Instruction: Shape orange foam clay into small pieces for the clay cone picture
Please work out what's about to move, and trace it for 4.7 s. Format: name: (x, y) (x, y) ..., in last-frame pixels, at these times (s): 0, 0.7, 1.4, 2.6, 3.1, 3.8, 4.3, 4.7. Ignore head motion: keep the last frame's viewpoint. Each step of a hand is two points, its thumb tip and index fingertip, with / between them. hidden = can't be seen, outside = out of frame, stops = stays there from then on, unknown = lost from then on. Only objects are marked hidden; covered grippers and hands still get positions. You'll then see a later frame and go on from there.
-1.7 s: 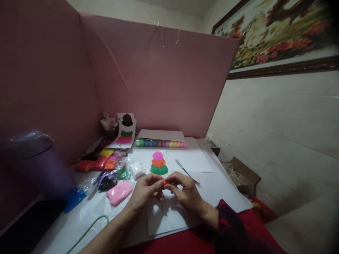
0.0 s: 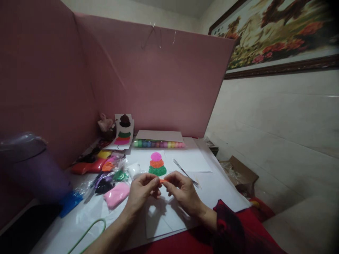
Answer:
left hand: (160, 177)/(158, 180) (164, 181)/(164, 185) (163, 181)/(164, 182) (164, 183)/(162, 184) (161, 179)/(161, 177) (164, 181)/(163, 184) (163, 181)/(162, 182) (159, 178)/(157, 178)
right hand: (165, 182)/(165, 183) (163, 188)/(161, 184) (163, 189)/(160, 181) (165, 187)/(164, 188) (164, 184)/(165, 179) (164, 187)/(163, 182) (165, 187)/(164, 186) (167, 176)/(168, 176)

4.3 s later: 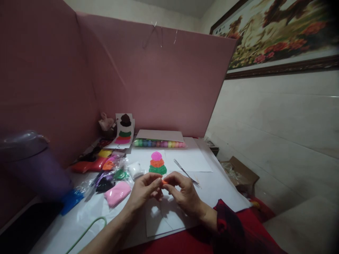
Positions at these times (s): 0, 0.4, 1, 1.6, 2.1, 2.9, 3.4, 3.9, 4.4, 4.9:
right hand: (165, 186)/(164, 185) (167, 175)/(169, 176) (163, 185)/(163, 184) (165, 181)/(167, 183) (163, 186)/(162, 182) (164, 185)/(164, 186) (165, 180)/(166, 176) (164, 184)/(164, 186) (165, 186)/(164, 184) (168, 174)/(169, 176)

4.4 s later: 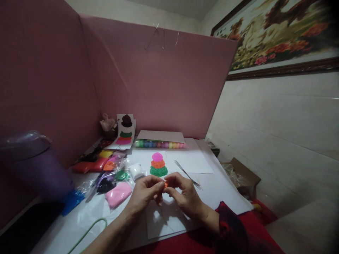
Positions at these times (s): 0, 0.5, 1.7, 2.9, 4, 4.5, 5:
small piece of orange foam clay: (165, 185) (165, 178) (163, 186) (164, 179) (165, 185) stops
left hand: (166, 181)/(165, 184) (163, 178)/(161, 178) (165, 179)/(164, 185) (161, 178)/(160, 174) (166, 181)/(164, 185) stops
right hand: (166, 188)/(165, 185) (170, 176)/(170, 177) (165, 189)/(163, 186) (165, 183)/(167, 179) (165, 187)/(165, 188) (165, 190)/(164, 183) (165, 187)/(166, 186)

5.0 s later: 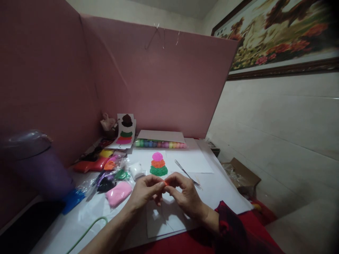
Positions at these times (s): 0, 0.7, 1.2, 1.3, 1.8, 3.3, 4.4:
right hand: (165, 187)/(166, 185) (164, 187)/(165, 182) (165, 187)/(165, 185) (165, 186)/(164, 185) (166, 180)/(168, 181) (167, 179)/(169, 179) (166, 187)/(165, 186)

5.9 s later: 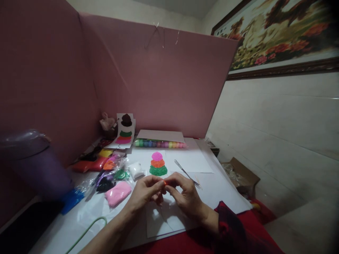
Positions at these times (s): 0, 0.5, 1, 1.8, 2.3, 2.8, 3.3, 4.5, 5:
small piece of orange foam clay: (165, 183) (165, 176) (163, 181) stops
left hand: (165, 181)/(165, 184) (162, 177)/(161, 178) (166, 181)/(167, 182) (162, 177)/(161, 178) (166, 180)/(166, 181) (164, 179)/(164, 180) (162, 177)/(160, 179) (161, 177)/(159, 177) (166, 181)/(166, 180)
right hand: (166, 187)/(164, 186) (169, 175)/(168, 175) (166, 184)/(162, 179) (166, 179)/(169, 180) (165, 186)/(162, 178) (165, 185)/(164, 182) (166, 180)/(168, 179) (166, 181)/(168, 180) (167, 183)/(163, 176)

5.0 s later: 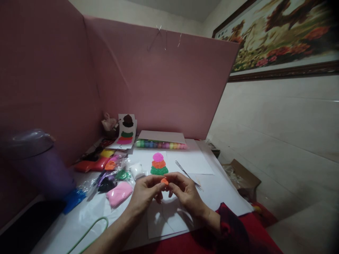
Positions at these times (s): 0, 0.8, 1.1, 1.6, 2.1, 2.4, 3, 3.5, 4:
left hand: (167, 181)/(168, 180) (161, 176)/(159, 171) (167, 181)/(167, 181) (167, 180)/(165, 185) (164, 178)/(164, 175) (167, 182)/(165, 184) (168, 183)/(166, 183) (161, 176)/(160, 171) (167, 181)/(166, 183)
right hand: (168, 184)/(165, 177) (171, 176)/(170, 175) (167, 186)/(165, 180) (167, 184)/(168, 183) (169, 181)/(168, 177) (166, 186)/(166, 183) (167, 185)/(166, 185) (171, 176)/(171, 176) (167, 184)/(167, 183)

